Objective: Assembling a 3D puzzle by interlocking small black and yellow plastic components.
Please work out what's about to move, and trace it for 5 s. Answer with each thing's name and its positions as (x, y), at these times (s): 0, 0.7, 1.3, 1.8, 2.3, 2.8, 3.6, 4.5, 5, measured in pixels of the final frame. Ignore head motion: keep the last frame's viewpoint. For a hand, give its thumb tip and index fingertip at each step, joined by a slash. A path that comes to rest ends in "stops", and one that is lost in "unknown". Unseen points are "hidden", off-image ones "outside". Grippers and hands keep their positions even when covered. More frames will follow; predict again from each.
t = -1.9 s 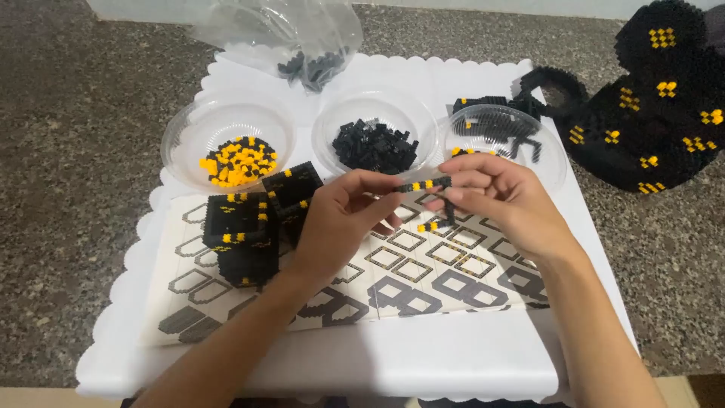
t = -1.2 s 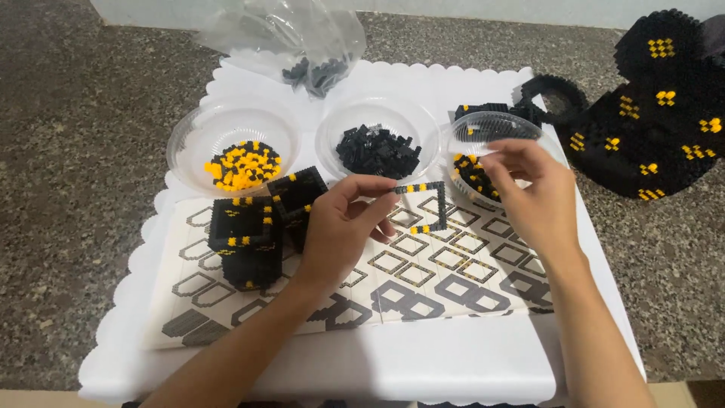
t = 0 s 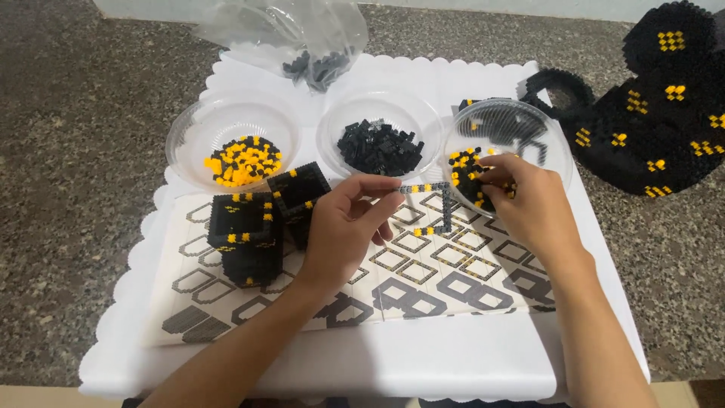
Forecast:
black and yellow brick frame: (432, 209) (436, 217) (437, 225) (439, 230) (434, 210) (414, 222) (416, 221) (412, 227) (411, 229)
small black brick: hidden (463, 173) (418, 196) (419, 208) (402, 188) (412, 197) (421, 195) (419, 200) (418, 201)
left hand: (398, 199)/(396, 187) (405, 206)/(407, 198) (409, 210)/(408, 199) (413, 212)/(403, 206) (391, 192)/(398, 190) (405, 199)/(418, 187) (408, 202)/(412, 194) (407, 202)/(415, 199) (406, 204)/(417, 200)
right hand: (491, 190)/(483, 164) (472, 177)/(460, 162) (426, 210)/(417, 183) (418, 220)/(412, 181) (436, 193)/(439, 164) (416, 219)/(414, 182) (432, 205)/(426, 185) (430, 209)/(424, 193) (424, 213)/(418, 195)

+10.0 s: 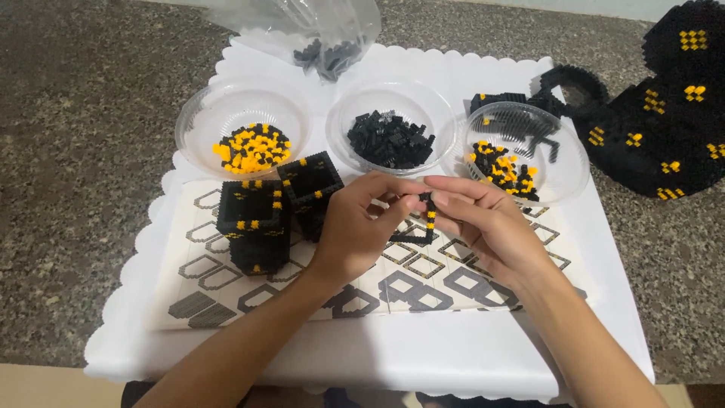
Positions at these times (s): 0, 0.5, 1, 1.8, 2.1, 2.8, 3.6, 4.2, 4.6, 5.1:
black and yellow brick frame: (416, 222) (418, 224) (420, 225) (417, 229) (415, 226) (415, 228) (417, 235) (433, 243) (427, 253) (429, 251)
left hand: (418, 197)/(424, 190) (421, 198)/(422, 195) (418, 198)/(425, 198) (413, 202)/(425, 197) (415, 199)/(424, 194) (414, 200)/(421, 196) (415, 214)/(419, 214) (427, 216)/(425, 214) (381, 222)/(381, 221) (413, 212)/(403, 220)
right hand: (439, 198)/(425, 181) (441, 201)/(429, 185) (443, 204)/(432, 185) (440, 204)/(429, 184) (440, 203)/(430, 182) (436, 203)/(425, 183) (424, 219)/(424, 193) (437, 217)/(432, 199) (416, 231)/(406, 208) (433, 235)/(417, 221)

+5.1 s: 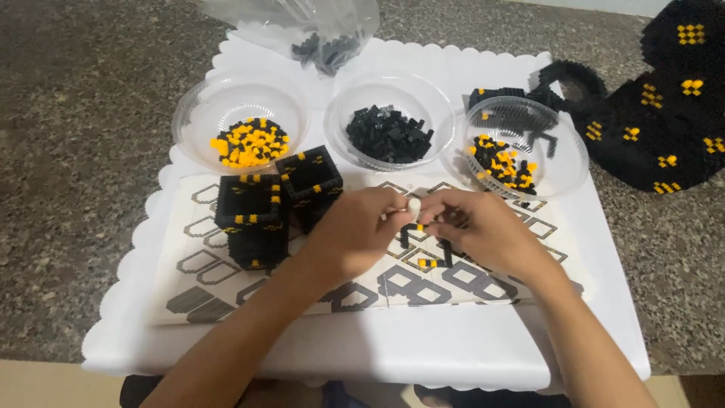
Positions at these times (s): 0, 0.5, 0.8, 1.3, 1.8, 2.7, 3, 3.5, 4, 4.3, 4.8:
black and yellow brick frame: (427, 246) (428, 243) (427, 243) (423, 242) (431, 216) (429, 235) stops
small white plastic tool: (413, 207) (409, 215) (421, 212) (414, 190) (401, 184) (410, 197) (411, 210) (419, 210) (412, 215) (414, 201) (408, 212)
left hand: (411, 206)/(401, 215) (398, 221)/(394, 226) (414, 218)/(401, 229) (407, 194)/(404, 203) (406, 206)/(400, 177) (408, 202)/(401, 203) (406, 211)/(391, 224) (416, 215)/(401, 231) (411, 216)/(392, 230) (414, 211)/(402, 217) (405, 219)/(391, 227)
right hand: (431, 230)/(415, 216) (435, 231)/(415, 218) (435, 229)/(415, 211) (434, 228)/(412, 207) (448, 206)/(444, 177) (432, 218)/(419, 199) (433, 231)/(415, 202) (432, 262)/(411, 212) stops

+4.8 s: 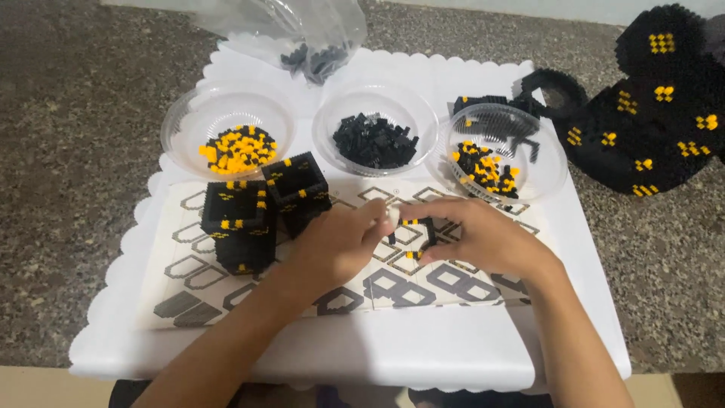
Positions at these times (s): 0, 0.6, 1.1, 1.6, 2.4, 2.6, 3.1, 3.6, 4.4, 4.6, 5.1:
black and yellow brick frame: (413, 237) (415, 238) (414, 229) (415, 220) (412, 205) (414, 206) (423, 197) (444, 175) stops
small white plastic tool: (392, 214) (395, 211) (389, 197) (386, 200) hidden hidden hidden hidden hidden hidden hidden
left hand: (389, 221)/(376, 229) (392, 212)/(379, 224) (362, 211)/(376, 184) (383, 209)/(388, 191) (387, 198)/(397, 184) (388, 197)/(398, 183) (389, 193)/(400, 172) (384, 197)/(379, 186) (401, 203)/(390, 176) (399, 202)/(389, 181) (398, 195)/(390, 176)
right hand: (416, 262)/(396, 212) (414, 263)/(396, 208) (418, 256)/(397, 200) (426, 236)/(407, 180) (441, 199)/(434, 179) (439, 197)/(431, 178) (449, 187)/(440, 168) (471, 165)/(467, 147) stops

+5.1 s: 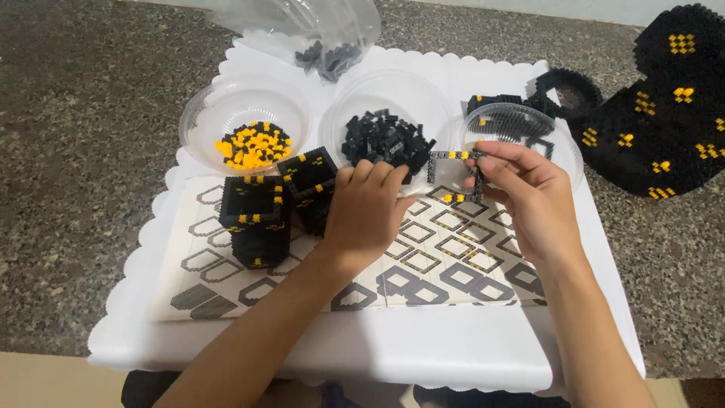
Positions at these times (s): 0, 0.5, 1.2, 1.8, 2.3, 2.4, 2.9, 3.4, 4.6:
black and yellow brick frame: (455, 176) (453, 177) (449, 180) (448, 180) (455, 180) (455, 182) (448, 195) (444, 208) (437, 214)
small black brick: hidden hidden hidden (409, 176) (407, 173) (406, 177) (413, 183) (416, 190) (400, 184)
left hand: (412, 194)/(403, 174) (421, 191)/(408, 175) (417, 200)/(406, 182) (416, 182)/(412, 169) (412, 175)/(412, 165) (412, 178)/(416, 169) (418, 187)/(416, 182) (419, 200)/(420, 192) (416, 192)/(415, 181)
right hand: (483, 164)/(478, 147) (480, 166)/(475, 149) (475, 169)/(470, 152) (475, 171)/(471, 153) (482, 179)/(466, 154) (481, 181)/(464, 158) (450, 189)/(443, 175) (436, 192)/(428, 177) (448, 189)/(438, 174)

